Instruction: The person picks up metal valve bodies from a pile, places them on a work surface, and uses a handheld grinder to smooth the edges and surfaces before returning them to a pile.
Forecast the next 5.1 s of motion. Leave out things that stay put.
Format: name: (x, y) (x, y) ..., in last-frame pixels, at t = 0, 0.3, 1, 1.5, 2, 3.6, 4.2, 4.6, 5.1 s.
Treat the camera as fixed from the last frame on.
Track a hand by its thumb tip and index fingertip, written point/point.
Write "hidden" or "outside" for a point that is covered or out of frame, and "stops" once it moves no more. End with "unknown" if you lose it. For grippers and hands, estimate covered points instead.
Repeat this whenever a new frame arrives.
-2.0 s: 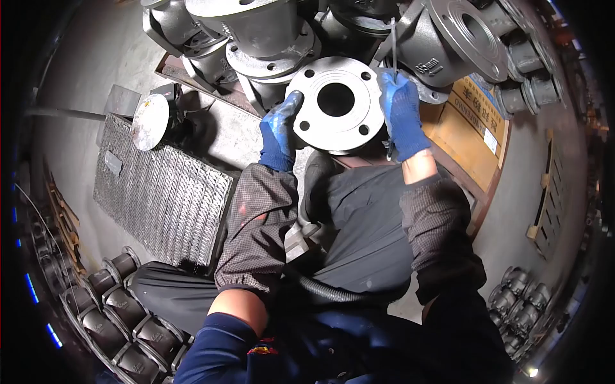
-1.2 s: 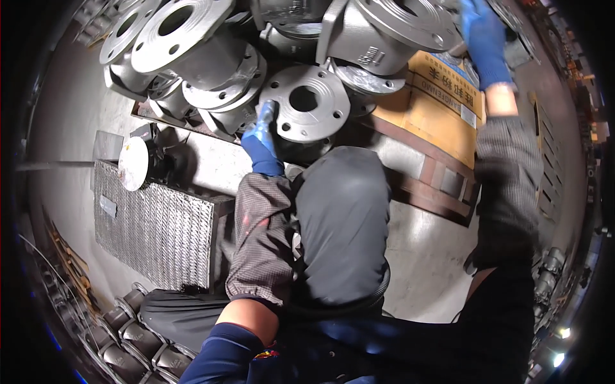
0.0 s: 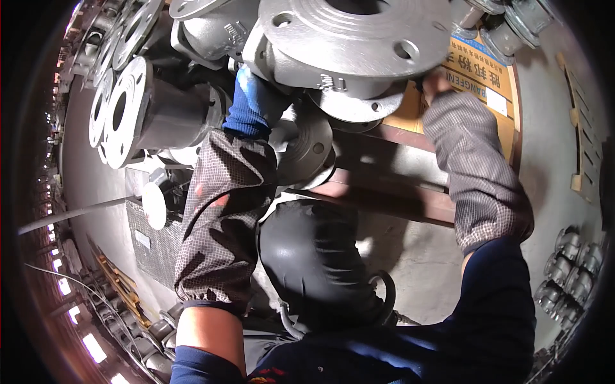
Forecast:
grey flanged valve body: (303, 149) (303, 149) (303, 149) hidden hidden (269, 126) (279, 131) (267, 143) (265, 129)
grey flanged valve body: (341, 48) (393, 48) (440, 8) (389, 7) outside (382, 2) stops
grey flanged valve body: (360, 110) (368, 104) (378, 108) (374, 101) hidden (355, 67) stops
thin flat metal file: hidden (432, 117) hidden hidden hidden (461, 64) (338, 82) (358, 156) (356, 101)
left hand: (283, 15)/(300, 13) outside (460, 63)/outside (369, 15)/outside (451, 11)/outside (315, 132)/(308, 103) (240, 168)/(245, 164) (267, 160)/(278, 157) (266, 142)/(272, 145)
right hand: (412, 56)/(417, 57) (425, 69)/(429, 70) (420, 51)/(424, 52) (420, 34)/(424, 35) (416, 31)/(419, 33) (441, 73)/(423, 67) (332, 89)/(334, 102) (340, 95)/(337, 101) (339, 86)/(339, 79)

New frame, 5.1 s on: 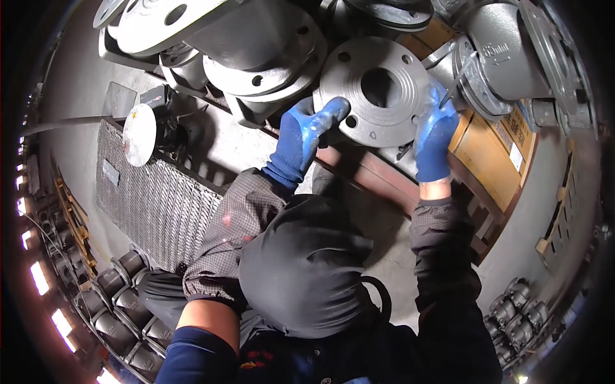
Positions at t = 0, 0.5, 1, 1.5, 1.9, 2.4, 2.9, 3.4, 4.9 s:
grey flanged valve body: (373, 98) (381, 117) (373, 118) stops
foil-covered low work table: (154, 202) (154, 202) (148, 216) (158, 227) (165, 203) (159, 204) (161, 245) (152, 261) (152, 261)
small round-topped metal stand: (146, 134) (146, 134) (146, 134) (146, 134) (146, 134) (146, 134) (146, 134) (169, 105) (112, 220)
thin flat metal file: (437, 110) (416, 151) hidden hidden hidden hidden hidden (215, 105) (121, 253)
left hand: (345, 108)/(337, 112) (334, 115)/(329, 118) (180, 254)/(192, 246) (174, 280)/(183, 275) (181, 251)/(192, 238) (173, 256)/(177, 246) (176, 286)/(183, 284) (224, 263)/(232, 266) (256, 268)/(255, 269)
right hand: (431, 89)/(428, 81) (427, 110)/(424, 99) (403, 175)/(392, 160) (72, 291)/(63, 266) (194, 165)/(194, 155) (205, 154)/(217, 148) (195, 203)/(201, 195) (198, 93)/(202, 80) (112, 261)/(119, 253)

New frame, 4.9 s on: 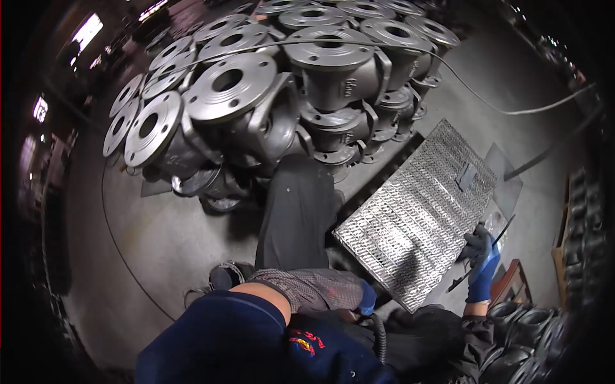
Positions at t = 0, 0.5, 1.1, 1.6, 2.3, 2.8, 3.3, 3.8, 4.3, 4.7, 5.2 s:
grey 65mm flanged valve body: (245, 106) (245, 106) (250, 94) (304, 127) (414, 220) (423, 226) (423, 226) (430, 238) (440, 261) (444, 259) (429, 256)
thin flat metal file: (485, 252) (473, 227) (307, 73) (370, 137) (455, 249) (493, 278) (481, 266) (465, 265) (469, 278) (501, 271) (493, 268)
left hand: (373, 305)/(366, 297) (263, 113)/(249, 86) (284, 89)/(266, 66) (332, 152)/(338, 114) (414, 251)/(442, 226) (401, 275)/(393, 268) (430, 167)/(425, 161) (440, 199)/(428, 199) (454, 236)/(443, 230) (422, 230)/(425, 222) (399, 215)/(407, 207)
right hand: (489, 233)/(480, 227) (474, 206)/(466, 196) (298, 84)/(302, 76) (368, 139)/(365, 123) (444, 249)/(443, 240) (508, 267)/(481, 255) (486, 258)/(469, 253) (471, 258)/(456, 256) (472, 268)/(462, 264) (476, 277)/(490, 261) (472, 274)/(479, 257)

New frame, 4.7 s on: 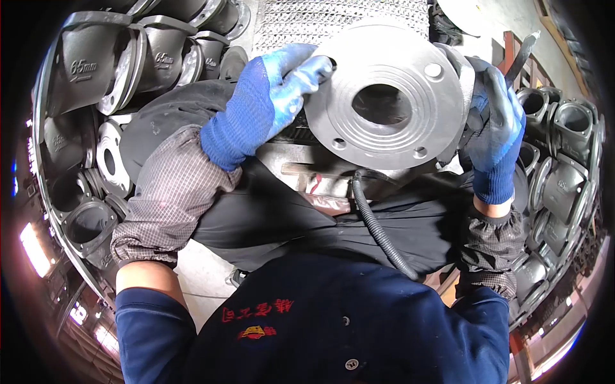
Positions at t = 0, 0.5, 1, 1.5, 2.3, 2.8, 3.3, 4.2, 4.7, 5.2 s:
grey 65mm flanged valve body: (386, 98) (354, 107) (376, 104) (347, 69) (300, 63) (300, 65) (304, 61) (307, 47) (328, 40) (344, 43)
thin flat metal file: (512, 72) (496, 75) (509, 84) (513, 86) (399, 44) (400, 45) (394, 25) (398, 29) (414, 47) (401, 111)
left hand: (319, 71)/(321, 52) (278, 75)/(286, 52) (328, 103)/(332, 48) (327, 117)/(313, 24) (222, 46)/(245, 32) (219, 50)/(249, 40) (225, 36)/(250, 30) (230, 22)/(248, 20) (257, 10)/(273, 6) (277, 4)/outside
right hand: (472, 92)/(481, 57) (462, 96)/(457, 62) (474, 98)/(473, 70) (529, 61)/(486, 34) (384, 49)/(374, 37) (386, 52)/(378, 40) (378, 35)/(379, 31) (390, 20)/(370, 23) (407, 26)/(388, 23) (421, 36)/(397, 35)

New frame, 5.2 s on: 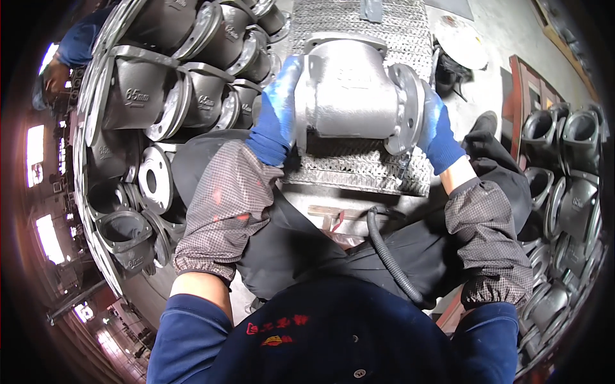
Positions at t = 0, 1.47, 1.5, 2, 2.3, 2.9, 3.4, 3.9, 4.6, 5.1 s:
grey 65mm flanged valve body: (356, 96) (354, 110) stops
thin flat metal file: (411, 154) (477, 109) (469, 114) (355, 204) (402, 189) (348, 180) (386, 165) (380, 149) (361, 152) (403, 155)
handheld grinder with ribbed hose: (380, 245) (413, 230) (415, 234) (387, 241) (365, 217) (340, 189) (358, 190) (354, 171) (342, 174) (349, 160)
left hand: (298, 64)/(314, 57) (403, 240)/(400, 230) (405, 242)/(401, 231) (434, 289)/(433, 273) (360, 238)/(369, 243) (325, 160)/(350, 148) (358, 151)/(384, 155) (356, 140)/(383, 148) (344, 143)/(370, 150) (323, 146)/(344, 148)
right hand: (423, 81)/(404, 82) (463, 116)/(452, 117) (459, 123)/(449, 127) (377, 223)/(362, 224) (391, 228)/(365, 201) (343, 201)/(350, 176) (370, 187)/(355, 198) (361, 168)/(358, 170) (342, 170)/(332, 181) (351, 161)/(342, 164)

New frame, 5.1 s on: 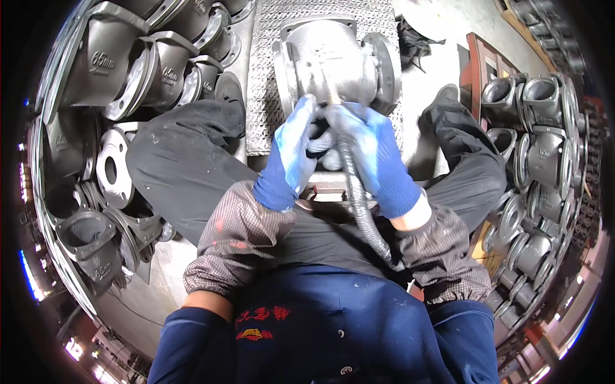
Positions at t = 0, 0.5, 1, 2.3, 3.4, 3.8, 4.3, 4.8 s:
thin flat metal file: (387, 105) (416, 109) (410, 115) (420, 95) (431, 67) (402, 52) (398, 51) (463, 52)
handheld grinder with ribbed hose: (336, 110) (397, 117) (403, 112) (405, 105) (432, 81) (421, 69) (417, 69) (438, 64)
left hand: (304, 103)/(324, 104) (345, 123)/(363, 125) (353, 129)/(369, 133) (238, 50)/(255, 52) (277, 98)/(281, 71) (248, 85)/(266, 78) (235, 84)/(263, 82) (251, 76)/(268, 71)
right hand: (338, 110)/(325, 118) (398, 119)/(386, 122) (399, 116)/(401, 121) (406, 112)/(401, 109) (439, 88)/(441, 81) (429, 72)/(428, 65) (425, 73)/(427, 67) (439, 67)/(426, 62)

